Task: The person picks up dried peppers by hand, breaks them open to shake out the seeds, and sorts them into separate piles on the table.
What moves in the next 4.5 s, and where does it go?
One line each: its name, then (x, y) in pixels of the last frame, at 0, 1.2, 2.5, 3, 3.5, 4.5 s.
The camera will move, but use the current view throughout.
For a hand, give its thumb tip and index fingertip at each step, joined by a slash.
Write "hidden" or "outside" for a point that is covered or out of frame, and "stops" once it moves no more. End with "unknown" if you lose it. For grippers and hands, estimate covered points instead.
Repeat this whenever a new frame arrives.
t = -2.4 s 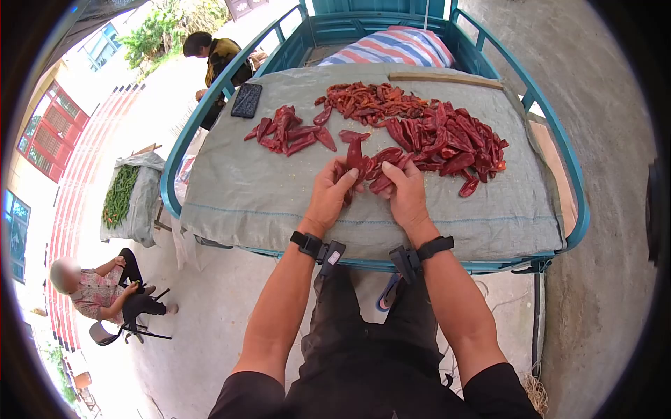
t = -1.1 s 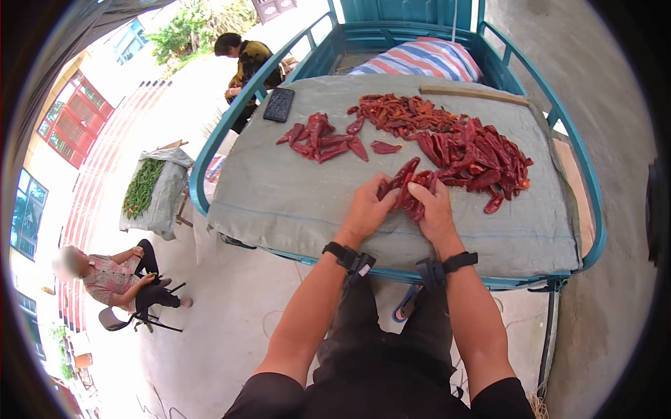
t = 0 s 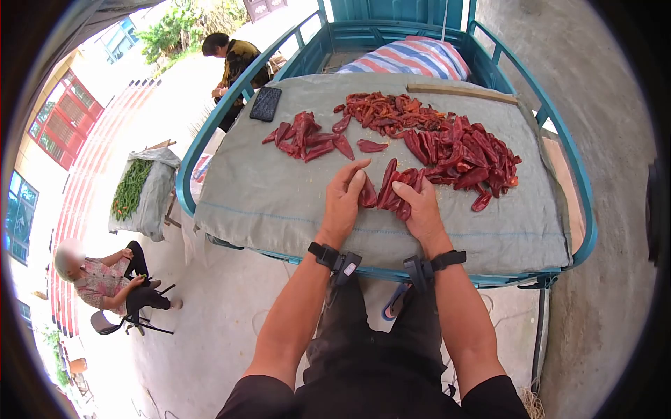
handful of dried red peppers: (399, 189) (400, 188) (470, 126) (468, 131) (465, 127) hidden
right hand: (398, 182)/(395, 176) (391, 187)/(395, 179) (455, 121)/(463, 121) (461, 109)/(461, 125) (453, 111)/(460, 124) (377, 193)/(385, 190)

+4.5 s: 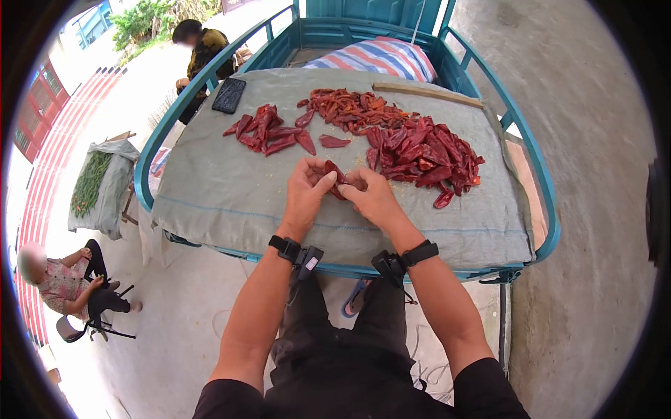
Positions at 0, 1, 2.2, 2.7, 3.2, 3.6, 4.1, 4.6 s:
dark red dried pepper: (334, 178) (434, 145) hidden hidden hidden hidden hidden hidden
short tapered dried red pepper: (333, 141) (333, 141) (333, 141) (340, 145) (354, 185) (354, 189) (356, 188) (365, 180)
dried red pepper with orange end: (305, 141) (305, 141) hidden hidden hidden hidden (326, 181) (336, 170)
left hand: (332, 173)/(327, 164) (333, 174)/(330, 167) (331, 159)/(330, 137) (333, 157)/(332, 140) (343, 189)/(344, 179) (339, 192)/(342, 180) (329, 186)/(316, 176) (340, 185)/(330, 173)
right hand: (340, 188)/(347, 186) (425, 147)/(441, 142) (369, 203)/(375, 198) (370, 202)/(375, 198) (372, 201)/(376, 197) (368, 201)/(370, 186) (368, 201)/(374, 195) (377, 194)/(383, 189)

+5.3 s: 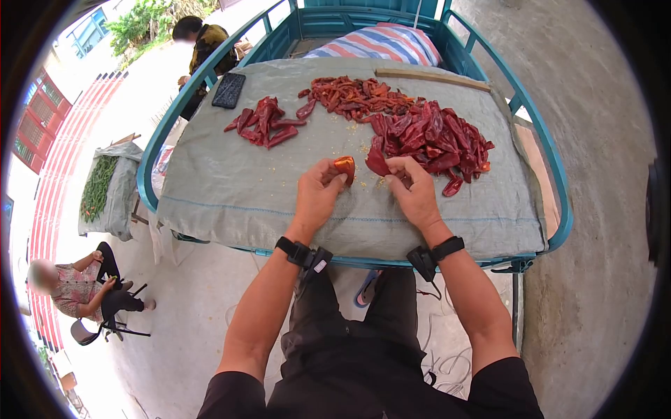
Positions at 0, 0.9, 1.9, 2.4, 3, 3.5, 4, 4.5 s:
dried red pepper with orange end: (345, 169) (343, 164) (427, 116) (418, 119) stops
left hand: (345, 176)/(347, 166) (342, 173)/(339, 172) (341, 172)/(341, 169) (340, 172)/(340, 169) (342, 171)/(342, 168) (341, 171)/(342, 167) (264, 104)/(244, 95) (284, 112)/(273, 104)
right hand: (388, 178)/(390, 167) (355, 180)/(358, 174) (426, 118)/(433, 117) (413, 131)/(422, 125) (437, 123)/(443, 117) (387, 198)/(391, 193) stops

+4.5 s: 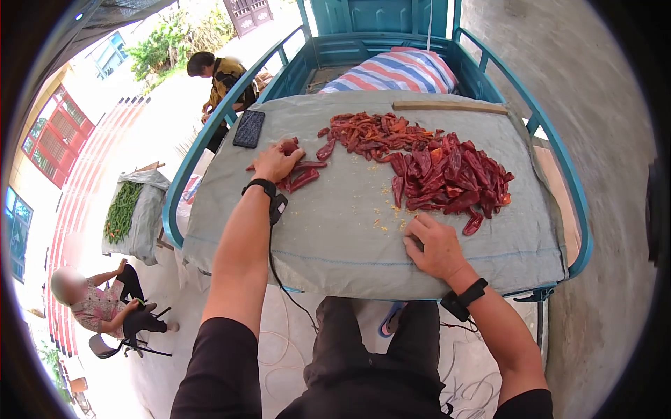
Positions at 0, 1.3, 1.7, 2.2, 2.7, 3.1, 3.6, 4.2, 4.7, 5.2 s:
small heap of dried red peppers: (290, 168) (332, 197) stops
long dried red pepper: hidden hidden hidden hidden hidden hidden hidden (361, 212) (386, 201) (393, 201)
left hand: (304, 153)/(293, 144) (293, 152)/(296, 138) (304, 149)/(301, 137) (318, 153)/(316, 145) (394, 145)/(381, 142) (435, 152)/(432, 150) (356, 134)/(362, 128) (356, 224)/(351, 206) (371, 213)/(370, 205) (373, 223)/(370, 215)

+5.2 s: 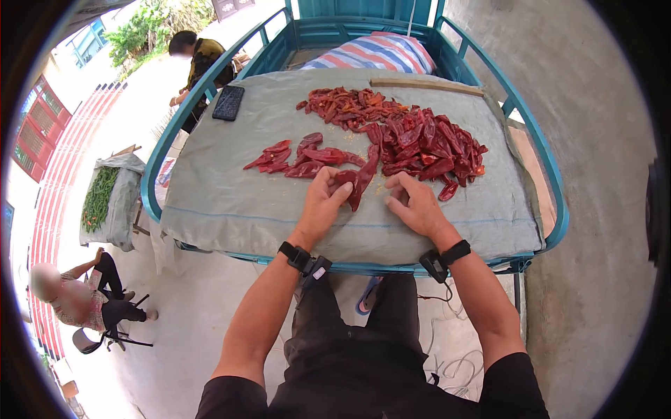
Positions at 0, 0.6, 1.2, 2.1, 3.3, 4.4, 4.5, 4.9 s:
long dried red pepper: (370, 163) (374, 182) (362, 176) (363, 172) (362, 142) (365, 148) stops
broad dried red pepper: (352, 189) (355, 192) (346, 185) (345, 182) (345, 180) (375, 168) (376, 169) (380, 167)
left hand: (351, 184)/(347, 177) (352, 188)/(352, 180) (349, 190)/(344, 182) (341, 178)/(335, 174) (341, 177)/(334, 175) (342, 179)/(338, 179) (342, 179)/(337, 179) (339, 169)/(335, 164)
right hand: (390, 201)/(393, 188) (377, 177)/(381, 171) (368, 189)/(374, 186) (368, 188)/(374, 182) (366, 148)/(375, 143) (387, 180)/(389, 182) stops

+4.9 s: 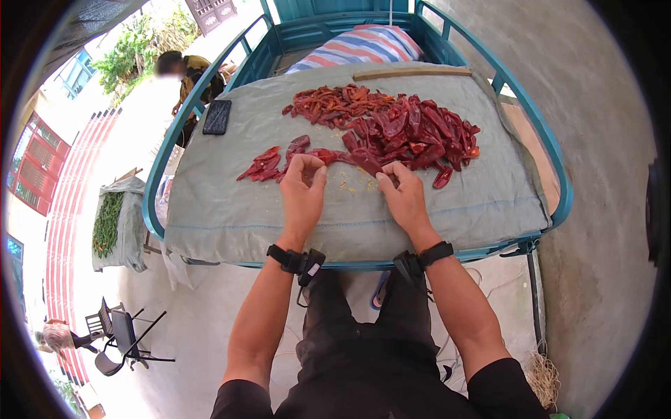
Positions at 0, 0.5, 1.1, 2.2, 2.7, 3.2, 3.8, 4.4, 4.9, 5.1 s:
broad dried red pepper: (367, 161) (366, 163) (366, 162) (371, 132) (357, 137) stops
glossy bright red dried pepper: (323, 156) (323, 156) (315, 150) (337, 175) (337, 174) (349, 167) (387, 118) (374, 118) hidden hidden
left hand: (324, 169)/(320, 165) (314, 169)/(310, 153) (309, 159)/(301, 152) (324, 182)/(315, 178) (323, 182)/(315, 178) (322, 182)/(314, 177) (324, 183)/(321, 182) (325, 183)/(321, 182) (324, 183)/(322, 181) (306, 173)/(304, 169)
right hand: (380, 175)/(382, 176) (378, 175)/(381, 176) (379, 175)/(381, 176) (383, 147)/(388, 139) (365, 139)/(374, 133) (339, 178)/(347, 172) (386, 129)/(395, 127) (375, 130)/(381, 124) (369, 192)/(374, 189) (371, 192)/(375, 189)

